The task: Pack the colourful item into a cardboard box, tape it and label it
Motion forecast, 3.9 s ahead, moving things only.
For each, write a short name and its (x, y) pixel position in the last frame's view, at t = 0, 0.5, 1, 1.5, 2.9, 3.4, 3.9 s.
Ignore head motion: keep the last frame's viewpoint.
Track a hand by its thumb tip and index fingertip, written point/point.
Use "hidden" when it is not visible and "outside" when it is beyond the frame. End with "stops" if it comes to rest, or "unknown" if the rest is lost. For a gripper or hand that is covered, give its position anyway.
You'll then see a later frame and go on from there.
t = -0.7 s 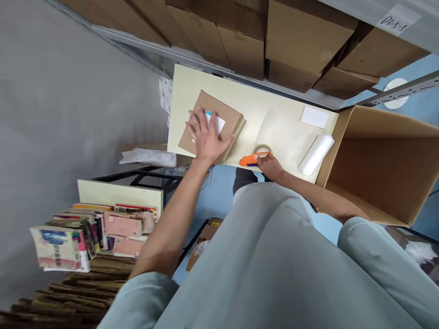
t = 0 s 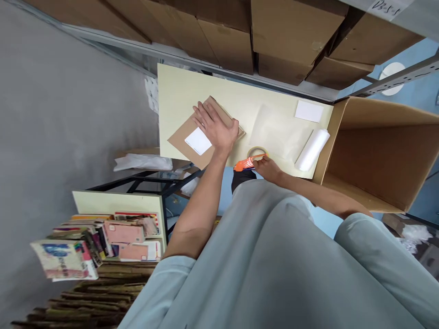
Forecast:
small brown cardboard box: (205, 133) (203, 133) (201, 132) (203, 128) (201, 134) (165, 142) (165, 142)
orange and blue tape dispenser: (250, 161) (269, 138) (246, 149) (246, 159) (256, 133) outside outside
left hand: (235, 120)/(210, 102) (238, 133)/(223, 105) (234, 138)/(229, 119) (238, 142)/(241, 139) (236, 153)/(230, 135) (222, 78)/(219, 32) (200, 17)/outside
right hand: (261, 166)/(255, 162) (271, 148)/(273, 141) (257, 155)/(251, 151) (258, 163)/(251, 157) (254, 139)/(255, 137) (222, 18)/outside outside

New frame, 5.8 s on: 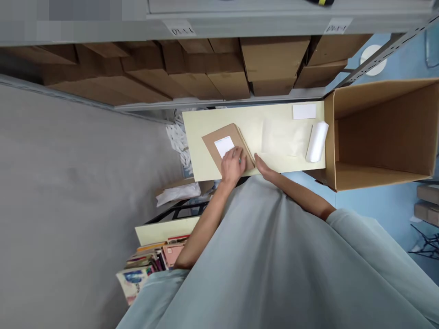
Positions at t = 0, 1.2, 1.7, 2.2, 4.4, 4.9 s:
small brown cardboard box: (228, 149) (216, 143) (214, 143) (218, 144) (255, 139) (255, 139)
white adhesive label: (305, 111) (305, 111) (305, 111) (305, 111) (302, 110) (310, 102)
left hand: (244, 155)/(242, 147) (208, 143)/(208, 144) (200, 142)/(210, 143) unknown
right hand: (257, 154)/(253, 159) (233, 139)/(245, 142) (238, 137)/(239, 139) (235, 159)/(241, 140) (311, 109)/(307, 111) (305, 105)/(299, 107)

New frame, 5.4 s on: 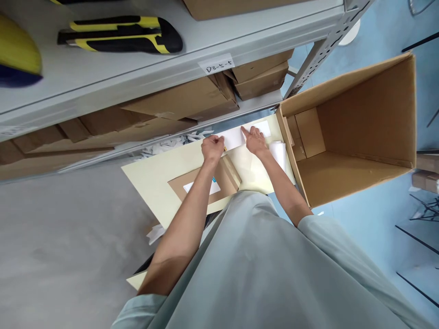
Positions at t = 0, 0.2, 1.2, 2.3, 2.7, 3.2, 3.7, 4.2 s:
white adhesive label: (232, 138) (232, 138) (196, 230) (47, 323) outside (81, 300) (98, 293) (159, 246)
left hand: (224, 137)/(222, 140) (225, 138)/(225, 142) (188, 212)/(192, 211) outside outside (86, 240)/(81, 246) unknown
right hand: (251, 139)/(242, 127) (251, 139)/(243, 127) (205, 225)/(221, 216) (65, 322)/(115, 273) outside/(77, 325) (107, 299)/(121, 295) (122, 296)/(139, 287) (188, 256)/(189, 255)

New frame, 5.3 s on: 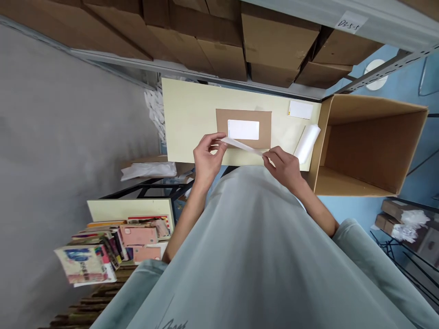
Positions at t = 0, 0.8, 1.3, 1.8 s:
white adhesive label: (242, 146) (243, 130) stops
left hand: (230, 141)/(226, 137) (227, 128)/(226, 129) stops
right hand: (266, 155)/(263, 160) (255, 125)/(262, 129) stops

